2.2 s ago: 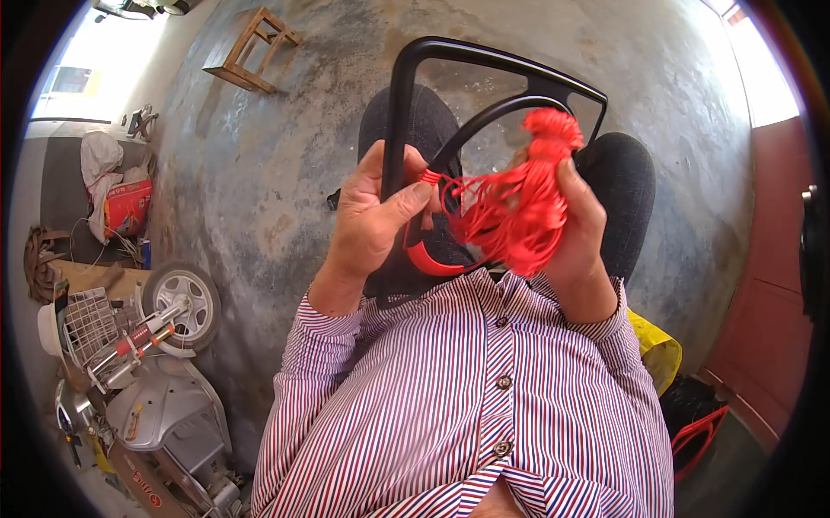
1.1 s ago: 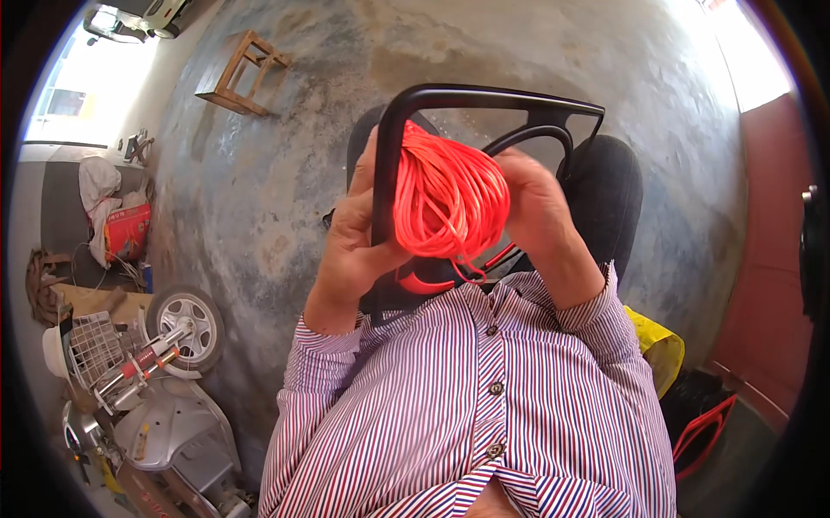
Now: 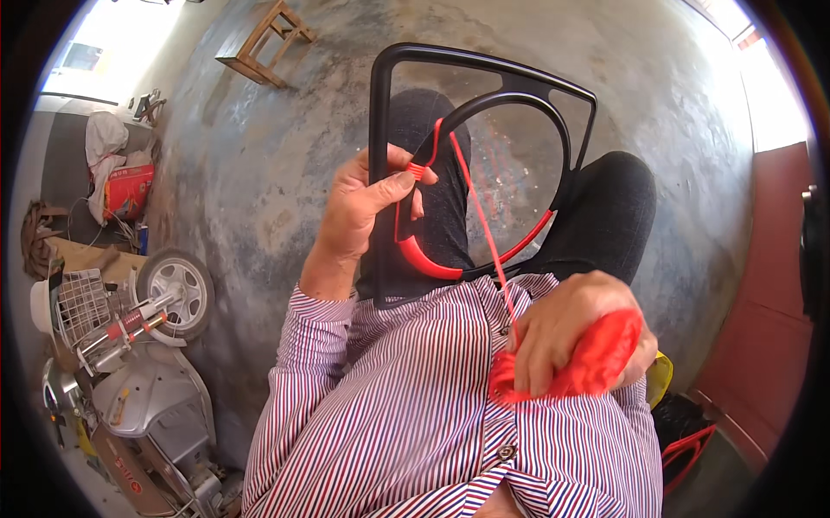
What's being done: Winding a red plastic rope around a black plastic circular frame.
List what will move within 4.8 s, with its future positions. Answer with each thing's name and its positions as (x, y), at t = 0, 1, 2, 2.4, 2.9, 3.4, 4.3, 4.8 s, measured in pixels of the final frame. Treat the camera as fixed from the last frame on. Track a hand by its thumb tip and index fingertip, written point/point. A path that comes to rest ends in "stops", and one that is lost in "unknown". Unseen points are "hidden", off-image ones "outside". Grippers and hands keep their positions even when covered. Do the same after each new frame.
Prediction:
black plastic frame with circular ring: (480, 175) (476, 175) (494, 182) (492, 183) (494, 182) (487, 180) (505, 186) (514, 196)
bundle of red plastic rope: (581, 359) (678, 257) (468, 178) (466, 176) (485, 176) (501, 190) (471, 158) (481, 129)
left hand: (408, 172)/(414, 162) (406, 168)/(409, 150) (430, 176)/(431, 161) (422, 174)/(432, 164) (436, 176)/(436, 163) (428, 176)/(429, 157) (436, 218)/(446, 173) (457, 225)/(456, 206)
right hand: (621, 386)/(565, 367) (714, 218)/(697, 220) (446, 193)/(447, 170) (455, 190)/(446, 171) (468, 175)/(467, 163) (518, 191)/(495, 130) (552, 138)/(526, 134) (529, 122)/(507, 118)

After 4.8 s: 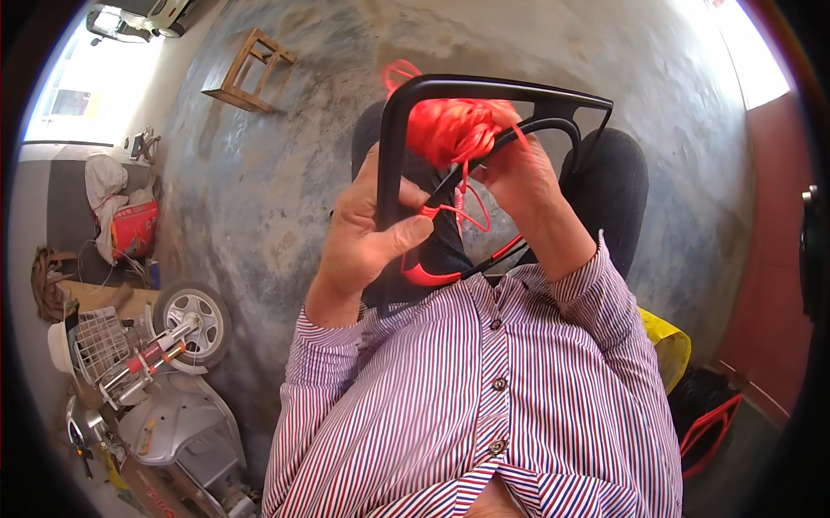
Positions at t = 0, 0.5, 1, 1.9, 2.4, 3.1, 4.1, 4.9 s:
black plastic frame with circular ring: (486, 190) (460, 178) (455, 178) (478, 185) (496, 195) (472, 182) (450, 180) (486, 185)
bundle of red plastic rope: (451, 129) (593, 212) (609, 212) (483, 173) (463, 184) (534, 206) (591, 190) (468, 184)
left hand: (433, 227)/(431, 208) (400, 187)/(401, 175) (398, 180)/(392, 158) (428, 196)/(418, 134) (437, 231)/(444, 190) (414, 196)/(415, 181) (389, 188)/(386, 169) (443, 199)/(454, 139)
right hand: (497, 114)/(476, 113) (638, 162)/(600, 175) (645, 150)/(615, 171) (478, 161)/(477, 125) (491, 138)/(468, 139) (560, 171)/(517, 150) (604, 147)/(569, 134) (465, 152)/(462, 130)

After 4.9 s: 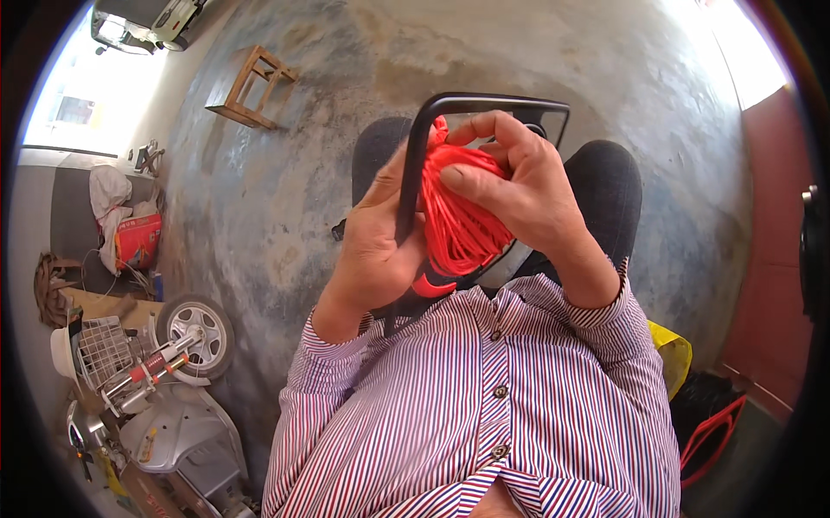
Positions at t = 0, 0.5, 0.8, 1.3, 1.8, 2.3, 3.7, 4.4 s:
black plastic frame with circular ring: (476, 201) (491, 215) (487, 212) (471, 206) (465, 200) (459, 196) (478, 211) (463, 199)
bundle of red plastic rope: (459, 201) (468, 213) (465, 205) (488, 181) (543, 224) (552, 210) (470, 164) (531, 243)
left hand: (436, 215)/(445, 158) (440, 263)/(449, 189) (442, 262)/(446, 175) (422, 236)/(421, 215) (414, 219)/(412, 184) (403, 204)/(403, 183) (430, 249)/(433, 216) (412, 211)/(414, 180)
right hand: (455, 170)/(454, 149) (498, 152)/(459, 156) (501, 160)/(461, 157) (533, 154)/(506, 157) (584, 174)/(522, 183) (574, 155)/(545, 173) (508, 141)/(478, 139) (566, 239)/(503, 194)

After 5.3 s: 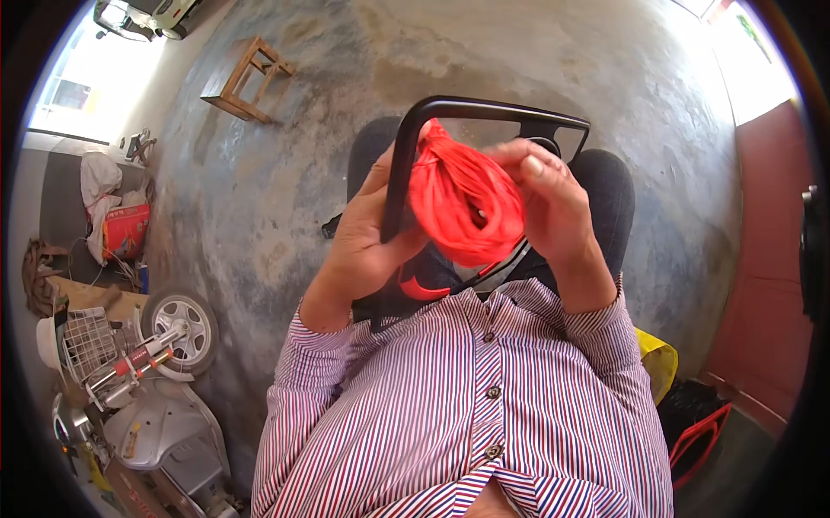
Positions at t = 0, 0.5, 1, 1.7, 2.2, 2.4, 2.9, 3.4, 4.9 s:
black plastic frame with circular ring: (476, 205) (489, 215) (469, 199) (465, 199) (464, 199) (476, 202) (489, 215) (467, 201) (433, 194)
bundle of red plastic rope: (463, 196) (472, 162) (523, 255) (541, 239) (471, 214) (466, 187) (472, 201) (513, 214) (632, 225)
left hand: (434, 229)/(449, 177) (436, 259)/(446, 226) (415, 213)/(422, 180) (410, 200)/(413, 172) (415, 204)/(413, 160) (431, 212)/(446, 153) (433, 257)/(449, 191) (414, 223)/(421, 200) (367, 193)/(367, 167)
right hand: (517, 169)/(489, 163) (503, 137)/(475, 135) (580, 237)/(522, 202) (588, 196)/(547, 195) (487, 207)/(472, 160) (465, 158)/(468, 134) (487, 145)/(449, 147) (543, 203)/(506, 178) (654, 190)/(630, 193)

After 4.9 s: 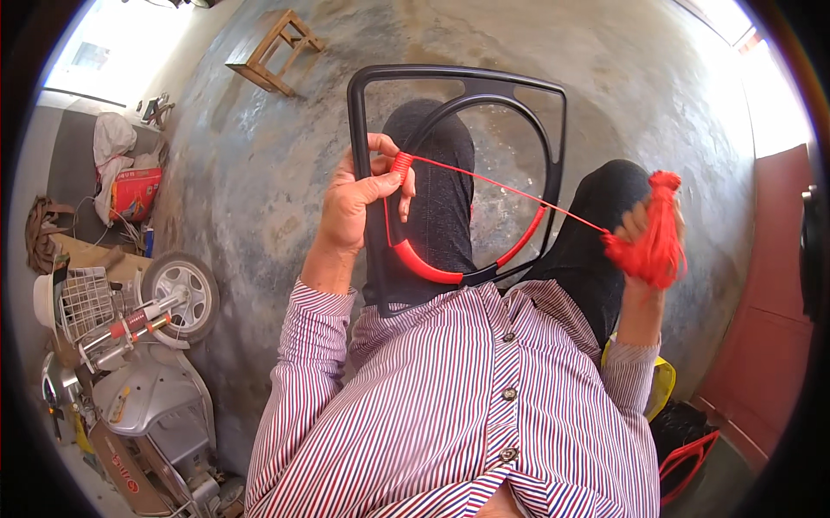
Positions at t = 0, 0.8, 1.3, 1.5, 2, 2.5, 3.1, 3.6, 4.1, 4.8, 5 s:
black plastic frame with circular ring: (463, 183) (502, 193) (497, 195) (503, 195) (500, 193) (501, 196) (499, 195) (488, 189) (475, 187) (487, 190) (496, 196)
bundle of red plastic rope: (652, 236) (496, 198) (493, 205) (498, 205) (493, 206) (491, 207) (495, 206) (520, 197) (574, 189) (583, 179) (492, 208)
left hand: (396, 174)/(398, 147) (451, 193)/(454, 166) (293, 496)/(361, 424) outside unknown
right hand: (675, 204)/(654, 204) (466, 169)/(467, 176) (460, 173)/(464, 184) (462, 175)/(468, 186) (460, 181)/(468, 190) (458, 179)/(468, 191) (460, 183)/(463, 182) (513, 164)/(512, 156) (624, 154)/(568, 112) (613, 174)/(588, 142) (506, 193)/(501, 143)

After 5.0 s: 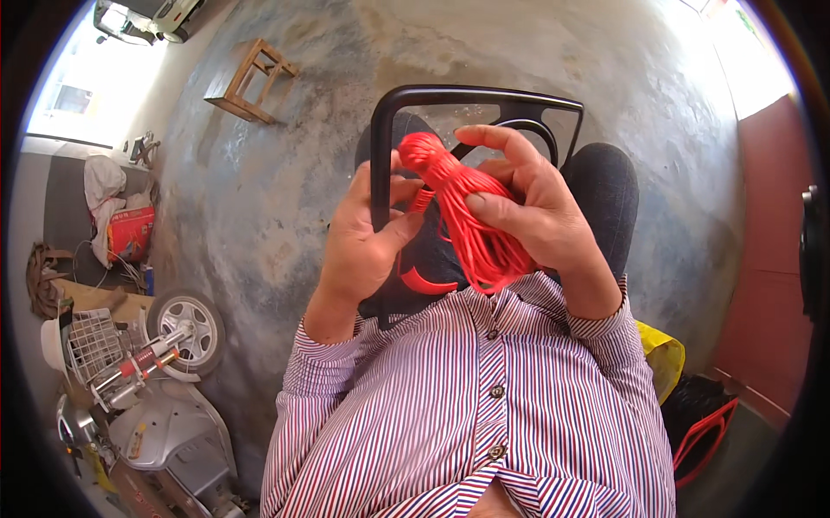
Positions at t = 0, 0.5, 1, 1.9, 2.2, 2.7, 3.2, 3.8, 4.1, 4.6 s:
black plastic frame with circular ring: (471, 198) (486, 208) (489, 210) (450, 191) (448, 191) (472, 196) (481, 201) (492, 209) (468, 196) (445, 191)
bundle of red plastic rope: (467, 211) (447, 225) (467, 169) (653, 271) (638, 285) (515, 219) (463, 200) (461, 136) (551, 229) (613, 294)
left hand: (424, 213)/(421, 171) (443, 239)/(445, 185) (437, 244)/(442, 206) (392, 200)/(403, 177) (392, 196)/(397, 165) (424, 208)/(426, 175) (441, 221)/(441, 158) (441, 246)/(447, 208) (418, 213)/(424, 185) (389, 211)/(400, 158)
right hand: (477, 194)/(469, 146) (511, 171)/(492, 181) (505, 134)/(478, 134) (726, 221)/(677, 232) (706, 235)/(655, 246) (531, 236)/(500, 160) (511, 160)/(487, 163) (509, 142)/(489, 141) (591, 197)/(542, 172) (657, 283)/(603, 271)

